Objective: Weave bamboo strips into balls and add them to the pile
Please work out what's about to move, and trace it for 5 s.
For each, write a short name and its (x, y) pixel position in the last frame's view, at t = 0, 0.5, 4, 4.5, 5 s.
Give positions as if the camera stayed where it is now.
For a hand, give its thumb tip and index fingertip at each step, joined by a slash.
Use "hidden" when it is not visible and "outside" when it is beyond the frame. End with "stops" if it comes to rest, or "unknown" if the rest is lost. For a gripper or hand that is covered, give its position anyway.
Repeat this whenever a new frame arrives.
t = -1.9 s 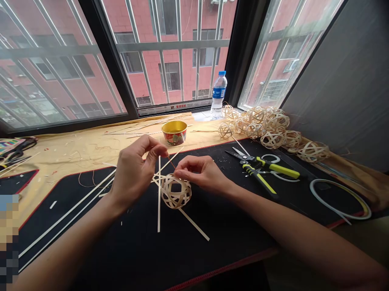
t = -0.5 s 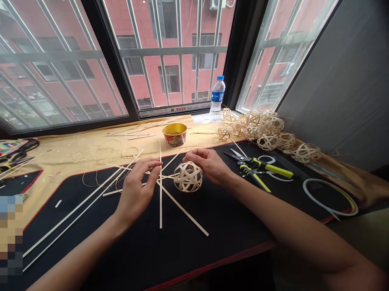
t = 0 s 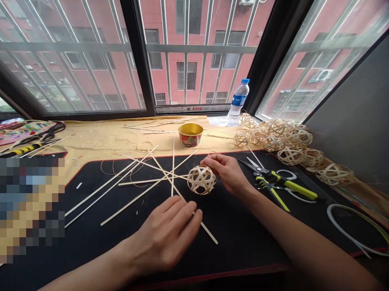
woven bamboo ball: (201, 179) (195, 170) (207, 169) (195, 186) (200, 192)
left hand: (193, 225)/(204, 217) (196, 239)/(204, 235) unknown
right hand: (204, 160)/(205, 163) (206, 157)/(207, 162) (214, 149)/(210, 157) (201, 164)/(199, 169) (205, 165)/(201, 168)

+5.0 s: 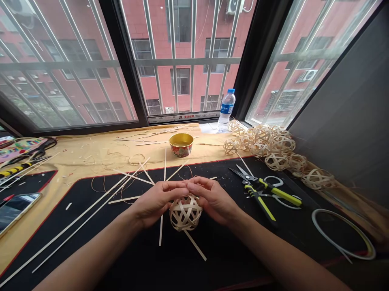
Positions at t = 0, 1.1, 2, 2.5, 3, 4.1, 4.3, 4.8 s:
woven bamboo ball: (185, 213) (182, 215) (269, 143) (276, 129) (281, 119) (268, 134) hidden hidden
left hand: (192, 192)/(194, 192) (196, 197)/(194, 200) (163, 205)/(169, 196) (163, 212)/(172, 207) (163, 219)/(174, 212) (157, 207)/(159, 199) (154, 202)/(157, 193) (148, 195)/(149, 192)
right hand: (189, 185)/(187, 187) (191, 186)/(192, 192) (282, 130)/(282, 128) unknown

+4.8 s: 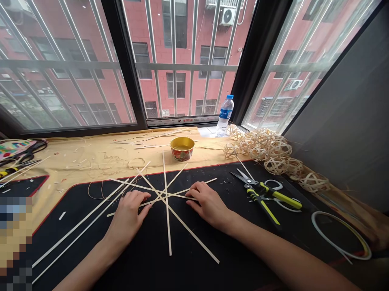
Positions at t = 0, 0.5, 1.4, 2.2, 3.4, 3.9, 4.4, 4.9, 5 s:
star of interlaced bamboo strips: (164, 196) (171, 201) (184, 208) stops
green-handled snips: (261, 191) (261, 191) (261, 191) (264, 182) (267, 184) stops
left hand: (151, 201)/(151, 198) (155, 210)/(159, 206) (182, 222)/(191, 210) (180, 221)/(192, 211) (182, 222)/(194, 210) (182, 222)/(192, 211) (183, 220)/(185, 214) (184, 222)/(184, 220) (184, 223)/(184, 222)
right hand: (188, 202)/(186, 200) (201, 203)/(201, 206) (212, 210)/(210, 209) (251, 189)/(246, 185) (216, 187)/(221, 189) (221, 159)/(219, 162) (194, 204)/(194, 202) (195, 210)/(196, 208) (196, 209)/(196, 209)

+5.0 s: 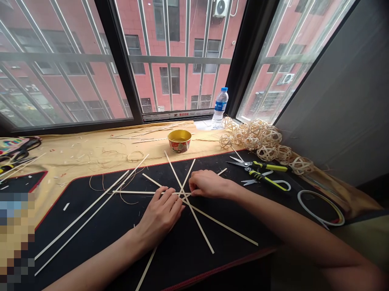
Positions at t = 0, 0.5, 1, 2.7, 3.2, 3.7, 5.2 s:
star of interlaced bamboo strips: (183, 196) (183, 196) (195, 193) (178, 138) (176, 141) (176, 143) (171, 142)
red and gold bowl: (179, 141) (179, 141) (179, 141) (179, 141) (179, 141) (178, 141) (170, 138)
left hand: (183, 205)/(184, 204) (159, 182)/(160, 186) (121, 183)/(121, 184) (138, 163)/(139, 158) (139, 163)/(140, 155) stops
right hand: (194, 194)/(195, 194) (197, 192)/(199, 192) (209, 187)/(214, 191) (175, 157)/(178, 150) (176, 152)/(176, 149) (177, 152)/(178, 150) (171, 156)/(171, 153)

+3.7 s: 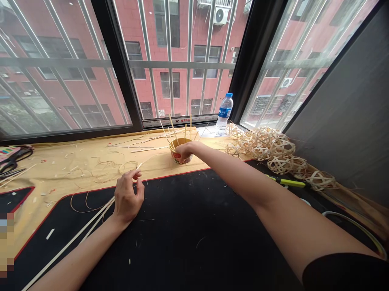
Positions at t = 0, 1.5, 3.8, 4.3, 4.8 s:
star of interlaced bamboo strips: (179, 152) (174, 152) (198, 195) (206, 184) (212, 182)
red and gold bowl: (181, 150) (173, 148) (192, 191) (196, 186) (206, 186)
left hand: (140, 179)/(141, 171) (140, 180)/(143, 171) (156, 249)/(159, 188) (174, 193)/(188, 168) (179, 184)/(190, 169)
right hand: (181, 163)/(181, 160) (174, 168)/(173, 164) (205, 203)/(202, 202) (210, 193)/(211, 195) unknown

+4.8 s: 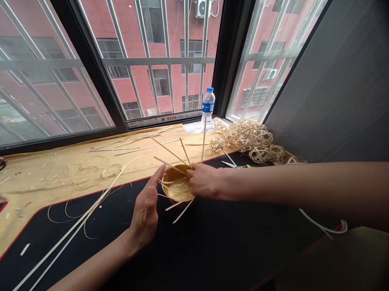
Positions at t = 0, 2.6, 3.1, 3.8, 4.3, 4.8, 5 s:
star of interlaced bamboo strips: (187, 179) (188, 179) (189, 183) (193, 187) (197, 191) (191, 196) (187, 196)
left hand: (152, 186)/(166, 169) (162, 183)/(170, 166) (169, 188)/(174, 192) (95, 185)/(136, 174) (95, 158)/(115, 155) (147, 141)/(162, 141) (154, 136)/(171, 136)

